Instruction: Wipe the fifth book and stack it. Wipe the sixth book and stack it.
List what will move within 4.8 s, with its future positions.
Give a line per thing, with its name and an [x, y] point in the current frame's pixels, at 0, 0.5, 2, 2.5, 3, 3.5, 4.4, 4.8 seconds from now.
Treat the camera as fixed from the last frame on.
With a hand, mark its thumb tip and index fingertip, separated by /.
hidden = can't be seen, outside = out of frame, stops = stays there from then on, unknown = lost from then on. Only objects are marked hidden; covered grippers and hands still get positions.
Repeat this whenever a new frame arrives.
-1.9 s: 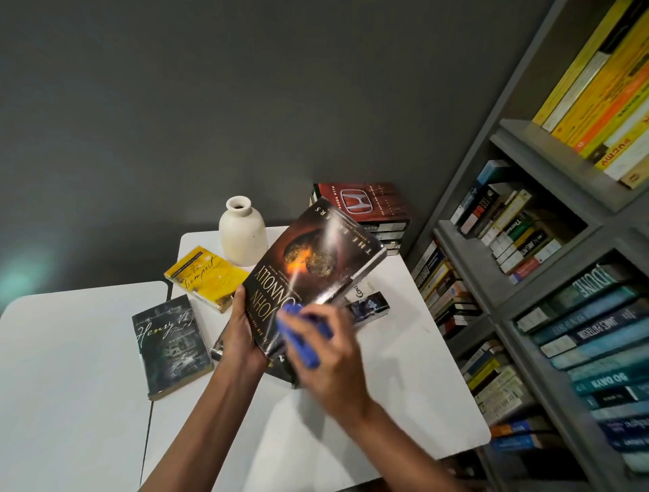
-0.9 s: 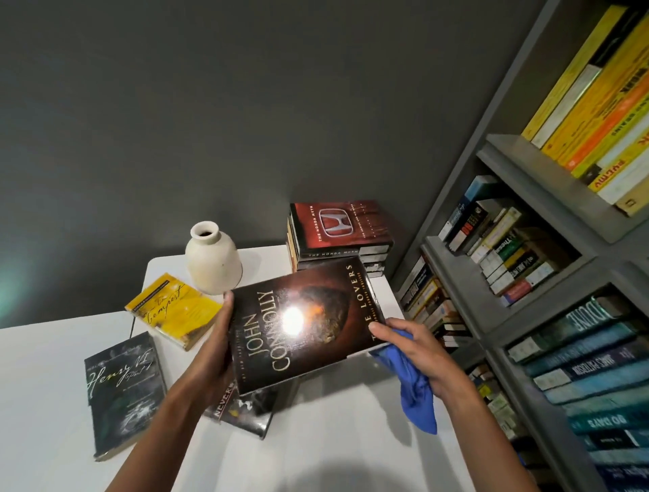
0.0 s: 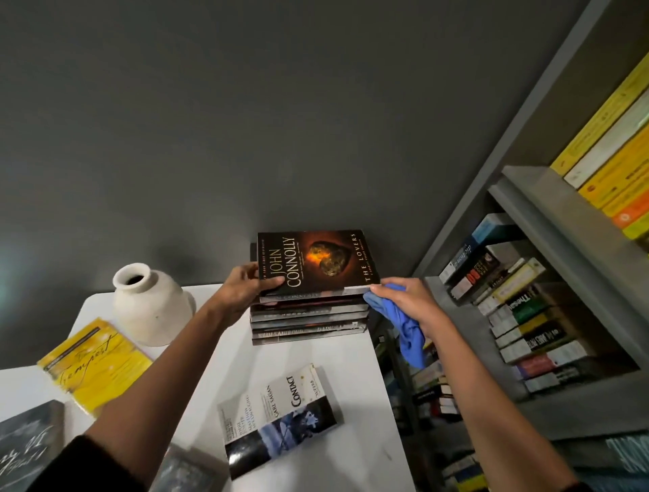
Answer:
Neverwhere paperback book: [182, 473] [182, 473] [182, 473] [181, 453] [184, 449] [176, 450] [206, 417] [207, 409]
blue cleaning cloth: [401, 323] [393, 326] outside outside outside outside [218, 448] [227, 426]
left hand: [281, 285]/[279, 273] [284, 312]/[260, 266] [145, 478]/[141, 462] [77, 483]/[80, 483] [84, 465]/[68, 467] [69, 472]/[92, 470] [82, 456]/[116, 432] [76, 452]/[125, 419]
right hand: [368, 288]/[374, 287] [372, 302]/[378, 290] [288, 456]/[302, 463] outside outside outside [209, 440]/[215, 419] [216, 425]/[222, 397]

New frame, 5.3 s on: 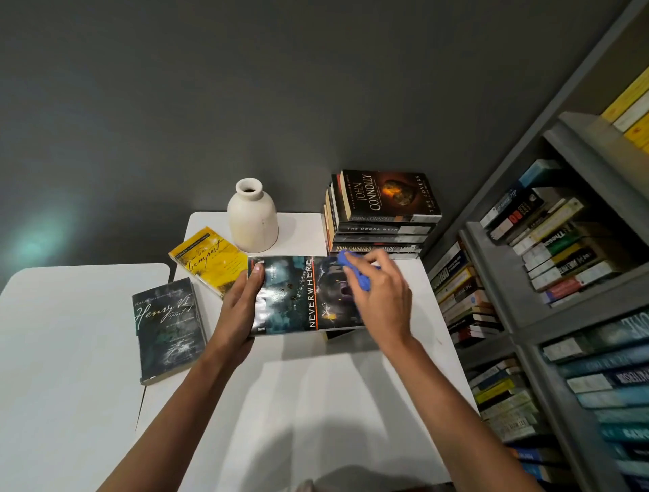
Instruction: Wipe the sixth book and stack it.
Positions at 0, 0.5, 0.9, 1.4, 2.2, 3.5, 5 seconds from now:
Neverwhere paperback book: [306, 294] [312, 293] [315, 295] [312, 288] [305, 273] [315, 265] [333, 295]
blue cleaning cloth: [355, 272] [335, 279] [352, 271] [336, 288] [367, 293] [376, 276] [307, 286]
left hand: [262, 267]/[274, 261] [271, 266]/[286, 263] [275, 264]/[288, 261] [270, 258]/[285, 256] [257, 249]/[269, 248] [275, 261]/[294, 265] [286, 260]/[300, 268]
right hand: [345, 271]/[348, 253] [324, 285]/[322, 263] [341, 273]/[339, 254] [326, 294]/[321, 274] [356, 291]/[355, 270] [369, 270]/[371, 247] [298, 281]/[297, 262]

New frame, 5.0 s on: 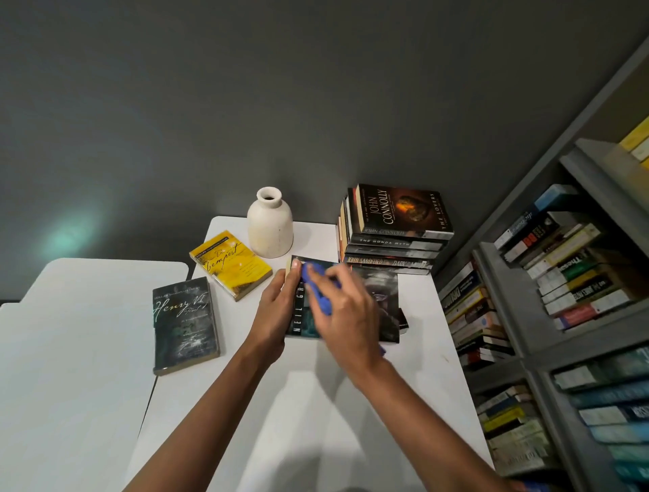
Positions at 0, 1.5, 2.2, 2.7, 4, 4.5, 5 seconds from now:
Neverwhere paperback book: [342, 300] [310, 308] [313, 325] [311, 329] [346, 304] [311, 293] [304, 281]
blue cleaning cloth: [317, 289] [348, 334] [308, 280] [308, 279] [287, 292] [320, 340] [361, 304]
left hand: [299, 263]/[312, 272] [257, 265]/[285, 266] [274, 271]/[304, 270] [281, 272]/[306, 268] [269, 273]/[301, 280] [271, 268]/[288, 268] [272, 276]/[278, 270]
right hand: [310, 283]/[310, 265] [328, 274]/[331, 268] [300, 278]/[304, 268] [297, 275]/[297, 262] [279, 296]/[268, 274] [312, 331]/[304, 313] [357, 290]/[354, 271]

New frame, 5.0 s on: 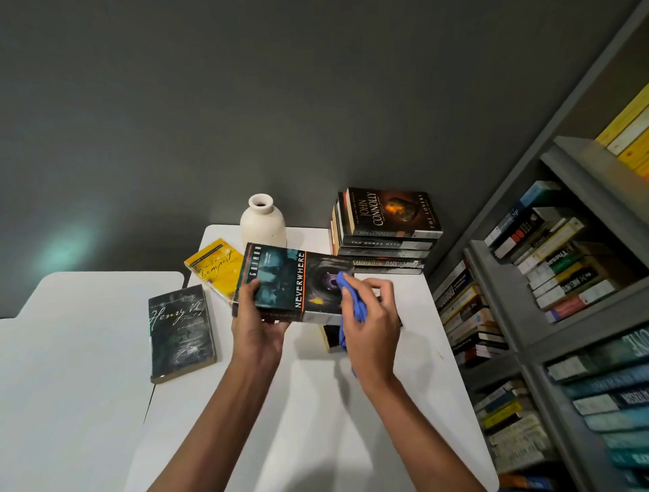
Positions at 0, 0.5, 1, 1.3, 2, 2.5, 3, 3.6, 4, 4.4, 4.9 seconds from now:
Neverwhere paperback book: [296, 283] [313, 300] [322, 293] [321, 288] [352, 286] [405, 217] [407, 205] stops
blue cleaning cloth: [351, 302] [344, 295] [366, 289] [350, 307] [420, 345] [455, 277] [459, 259] [446, 240] [444, 242] [448, 280] [343, 344]
left hand: [264, 279]/[270, 273] [294, 303]/[308, 299] [309, 305]/[304, 296] [306, 298]/[295, 285] [331, 296]/[321, 280] [383, 234]/[382, 219] [390, 208]/[378, 201] [378, 226]/[379, 204] [377, 227]/[378, 204] [362, 244]/[358, 219] [227, 337]/[228, 329]
right hand: [347, 289]/[344, 271] [337, 289]/[335, 271] [370, 276]/[372, 260] [349, 298]/[347, 279] [397, 294]/[385, 302] [440, 231]/[439, 246] [436, 225]/[440, 226] [437, 226]/[445, 227] [435, 230]/[445, 231] [429, 255]/[439, 258] [318, 315]/[327, 320]

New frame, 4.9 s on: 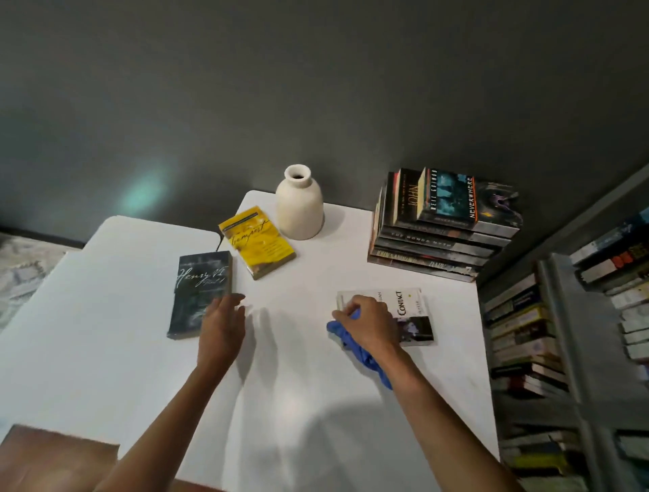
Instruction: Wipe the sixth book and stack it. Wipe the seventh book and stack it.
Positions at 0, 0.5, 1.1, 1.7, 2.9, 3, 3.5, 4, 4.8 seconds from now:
dark Henry VI paperback book: [200, 293] [207, 295] [207, 291] [274, 291] [322, 302] [318, 304] [322, 302] [325, 297] [320, 285]
blue cleaning cloth: [356, 348] [246, 374] [229, 366] [349, 361] [340, 302] [358, 313] [379, 290] [361, 278] [361, 287]
left hand: [240, 311]/[242, 303] [167, 265]/[177, 281] [172, 275]/[182, 279] [206, 260]/[231, 277] [289, 280]/[302, 277] [283, 281]/[298, 277] [286, 277]/[302, 275] [291, 272]/[308, 266] [281, 263]/[297, 256]
right hand: [334, 310]/[344, 317] [215, 326]/[234, 330] [212, 319]/[224, 316] [317, 312]/[311, 308] [330, 305]/[335, 289] [348, 310]/[352, 294] [369, 288]/[375, 273] [350, 281]/[360, 265] [351, 294]/[348, 273]

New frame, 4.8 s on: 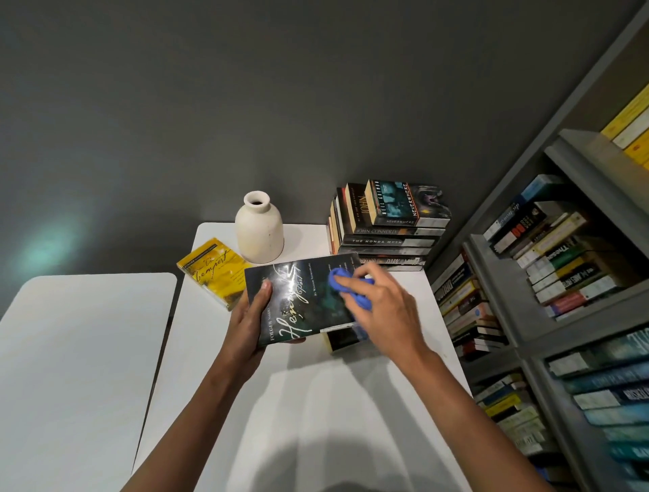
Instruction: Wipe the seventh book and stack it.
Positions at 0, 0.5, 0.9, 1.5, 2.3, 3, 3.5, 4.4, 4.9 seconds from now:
dark Henry VI paperback book: [304, 298] [303, 289] [301, 284] [301, 280] [305, 277] [303, 296] [311, 294] [304, 294] [289, 320]
blue cleaning cloth: [350, 288] [357, 294] [350, 301] [297, 325] [320, 292] [317, 281] [289, 277] [311, 285] [351, 319]
left hand: [272, 283]/[281, 275] [270, 279]/[276, 270] [263, 276]/[269, 265] [259, 277]/[264, 268] [267, 272]/[274, 263] [267, 276]/[277, 268] [270, 274]/[282, 265] [268, 274]/[280, 267] [269, 276]/[282, 280]
right hand: [342, 296]/[336, 279] [349, 299]/[348, 281] [341, 307]/[340, 287] [288, 332]/[283, 314] [308, 296]/[307, 279] [306, 286]/[305, 268] [282, 285]/[283, 267] [300, 286]/[303, 265] [312, 290]/[316, 278]

